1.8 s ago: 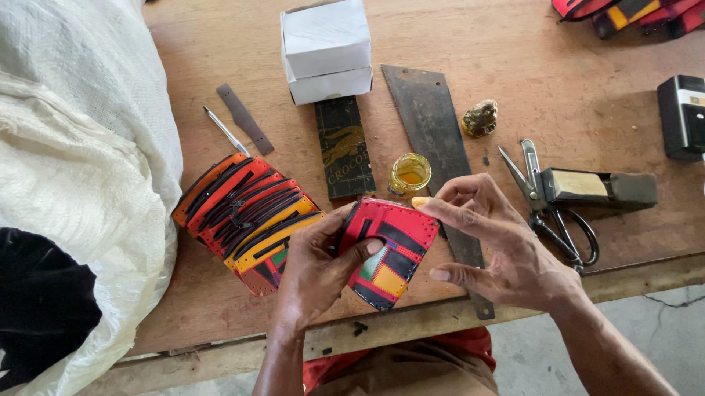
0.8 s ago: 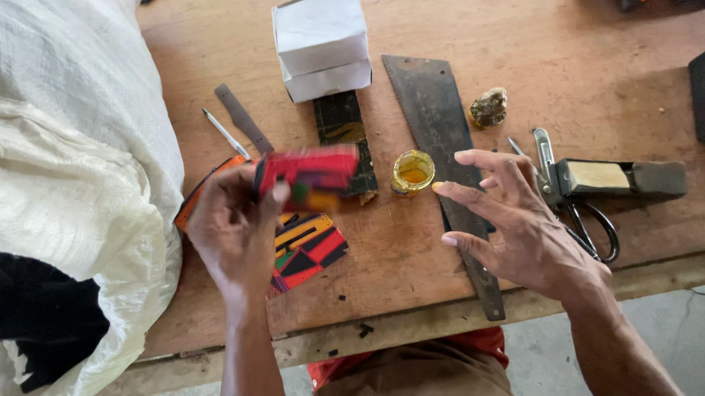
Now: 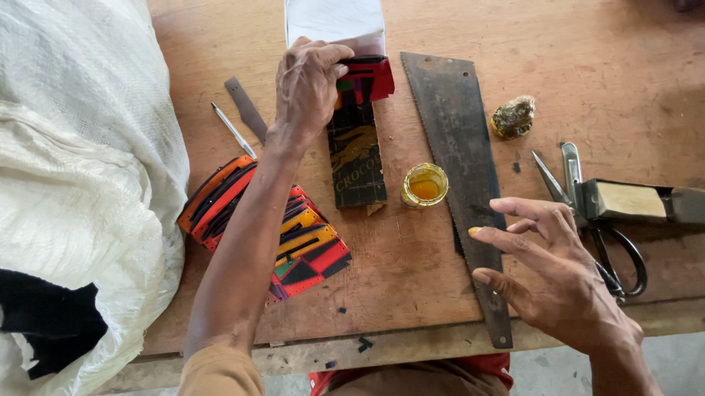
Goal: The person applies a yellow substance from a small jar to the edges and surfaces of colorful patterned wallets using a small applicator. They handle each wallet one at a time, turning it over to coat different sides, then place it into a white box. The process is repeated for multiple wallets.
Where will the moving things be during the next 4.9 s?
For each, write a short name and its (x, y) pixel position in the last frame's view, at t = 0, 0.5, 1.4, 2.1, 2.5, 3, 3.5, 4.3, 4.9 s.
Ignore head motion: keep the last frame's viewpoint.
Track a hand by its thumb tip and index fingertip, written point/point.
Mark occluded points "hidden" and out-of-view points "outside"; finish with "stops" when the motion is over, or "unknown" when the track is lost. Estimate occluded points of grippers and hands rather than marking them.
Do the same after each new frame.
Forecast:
red patchwork wallet: (355, 81) (355, 83) (338, 85) (338, 85) (344, 85) (343, 86) (343, 86) (356, 85) (353, 83)
left hand: (346, 62)/(351, 52) (347, 69)/(350, 54) (297, 228)/(292, 199) (280, 90)/(262, 56) (312, 92)/(275, 51) (296, 81)/(277, 57) (311, 266)/(300, 225) (336, 79)/(339, 74) (341, 66)/(343, 65)
right hand: (478, 280)/(476, 233) (476, 274)/(474, 232) (466, 285)/(471, 232) (402, 82)/(420, 5) (373, 87)/(402, 9) (383, 82)/(419, 3) (430, 213)/(424, 139) (388, 56)/outside (427, 67)/outside

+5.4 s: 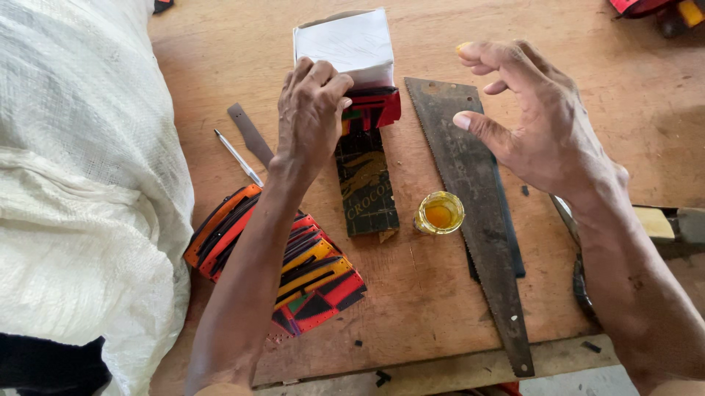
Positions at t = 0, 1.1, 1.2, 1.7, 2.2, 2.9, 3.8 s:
red patchwork wallet: (361, 110) (347, 134) stops
patchwork wallet with yellow top band: (316, 297) (323, 319) (324, 324) (336, 358) (359, 309) (373, 316) (372, 307)
left hand: (349, 99)/(348, 88) (362, 342)/(337, 297) (369, 347)/(337, 300) (296, 364)/(346, 283) (371, 320)/(361, 278) (390, 338)/(385, 290) (374, 330)/(374, 286)
right hand: (455, 117)/(464, 51) (453, 290)/(446, 222) (466, 301)/(450, 252) (461, 276)/(438, 249) (494, 286)/(501, 244) (441, 383)/(419, 302) (432, 370)/(402, 343)

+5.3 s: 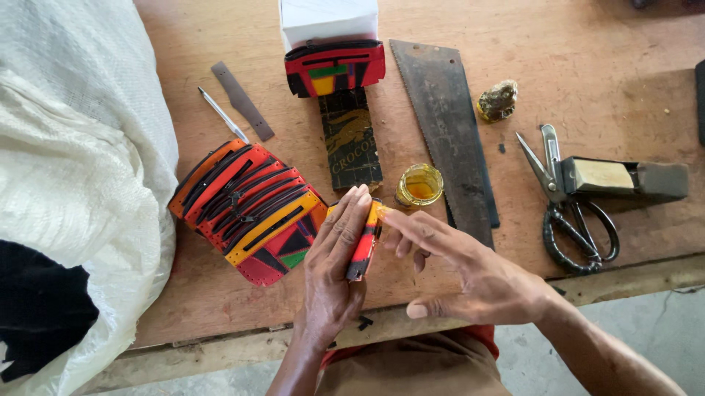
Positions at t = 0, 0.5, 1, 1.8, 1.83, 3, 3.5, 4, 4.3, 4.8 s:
patchwork wallet with yellow top band: (358, 239) (360, 230) (358, 227) (352, 234) (352, 234) (328, 226) (317, 221) (317, 222) (336, 231) (335, 291)
left hand: (352, 257)/(363, 195) (353, 235)/(353, 186) (356, 230)/(350, 187) (357, 244)/(359, 195) (359, 243)/(359, 195) (355, 243)/(373, 199) (343, 232)/(360, 185) (343, 228)/(357, 183) (338, 248)/(347, 202) (336, 273)/(337, 249)
right hand: (408, 317)/(383, 211) (406, 283)/(376, 246) (409, 265)/(377, 245) (408, 259)/(385, 210) (406, 264)/(382, 222) (424, 263)/(405, 210) (424, 268)/(383, 246) (430, 265)/(394, 243) (434, 247)/(425, 208) (442, 226)/(411, 194)

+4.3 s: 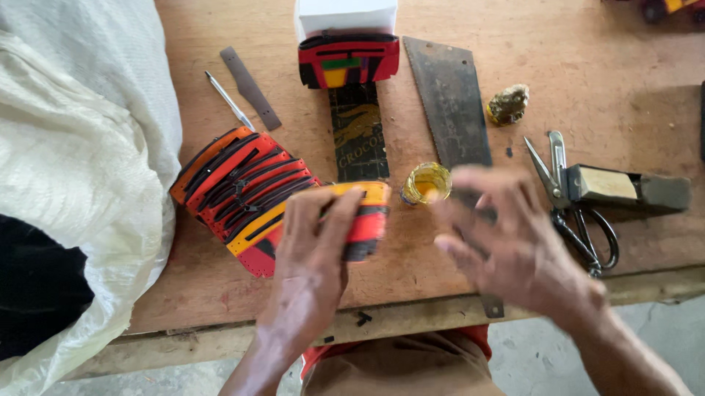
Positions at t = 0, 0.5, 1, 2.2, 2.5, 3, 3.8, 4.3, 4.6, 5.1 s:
patchwork wallet with yellow top band: (340, 222) (336, 283) (334, 272) (341, 267) (337, 262) (334, 256) (335, 254) (350, 258) (360, 255) (383, 223)
left hand: (341, 240)/(353, 194) (338, 265)/(339, 241) (368, 268)/(372, 252) (383, 264)/(385, 245) (377, 256)/(379, 244) (370, 246)/(376, 232) (367, 244)/(374, 228) (371, 255)/(380, 236) (388, 261)/(384, 237) (382, 233)/(386, 218)
right hand: (437, 244)/(431, 205) (445, 225)/(415, 191) (487, 242)/(505, 180) (435, 312)/(408, 244) (424, 291)/(403, 246) (429, 281)/(396, 263) (415, 299)/(393, 259) (413, 290)/(397, 239) (413, 289)/(400, 217) (421, 263)/(419, 202)

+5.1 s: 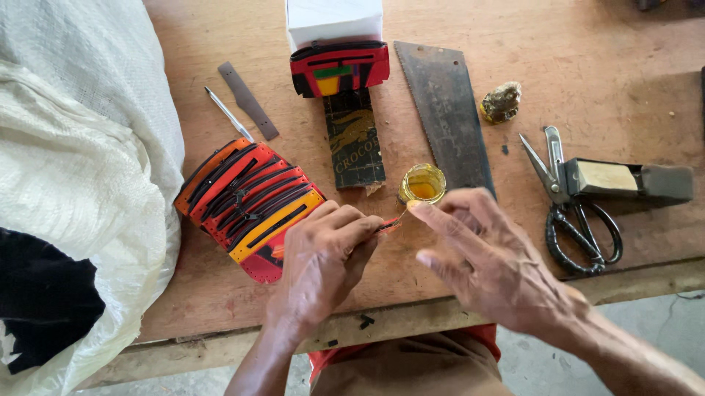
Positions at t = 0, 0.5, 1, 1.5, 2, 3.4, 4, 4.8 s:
patchwork wallet with yellow top band: (380, 225) (375, 212) (348, 229) (343, 248) (363, 263) (366, 261) stops
left hand: (379, 235)/(382, 220) (374, 225)/(368, 203) (330, 239)/(344, 207) (332, 239)/(335, 213) (360, 279)/(340, 206) (355, 277)/(367, 222) (356, 269)/(361, 215) (361, 275)/(365, 219)
right hand: (419, 263)/(413, 203) (405, 316)/(390, 220) (358, 320)/(406, 190) (427, 256)/(419, 188) (438, 226)/(415, 192) (420, 275)/(406, 205) (412, 267)/(387, 230) (404, 251)/(404, 182)

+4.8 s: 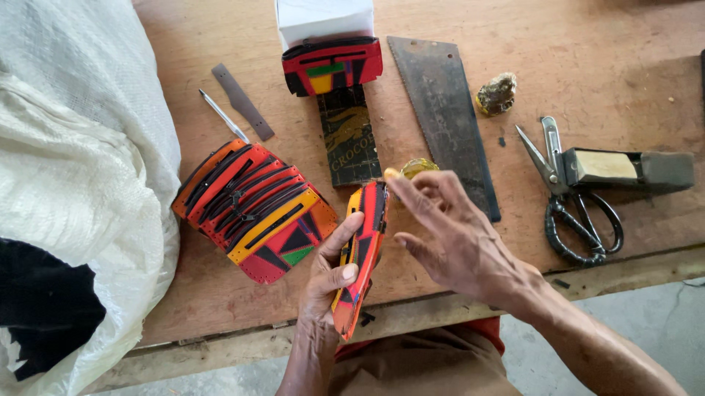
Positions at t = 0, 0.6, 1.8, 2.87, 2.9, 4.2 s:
patchwork wallet with yellow top band: (359, 257) (355, 232) (359, 222) (354, 205) (355, 205) (347, 226)
left hand: (355, 275)/(359, 218) (349, 247)/(345, 202) (353, 253)/(357, 207) (352, 233)/(350, 190) (352, 233)/(350, 190) (342, 251)/(337, 211)
right hand: (397, 250)/(393, 180) (388, 318)/(361, 271) (471, 218)/(491, 158) (408, 272)/(373, 242) (406, 268)/(374, 238) (446, 227)/(433, 184)

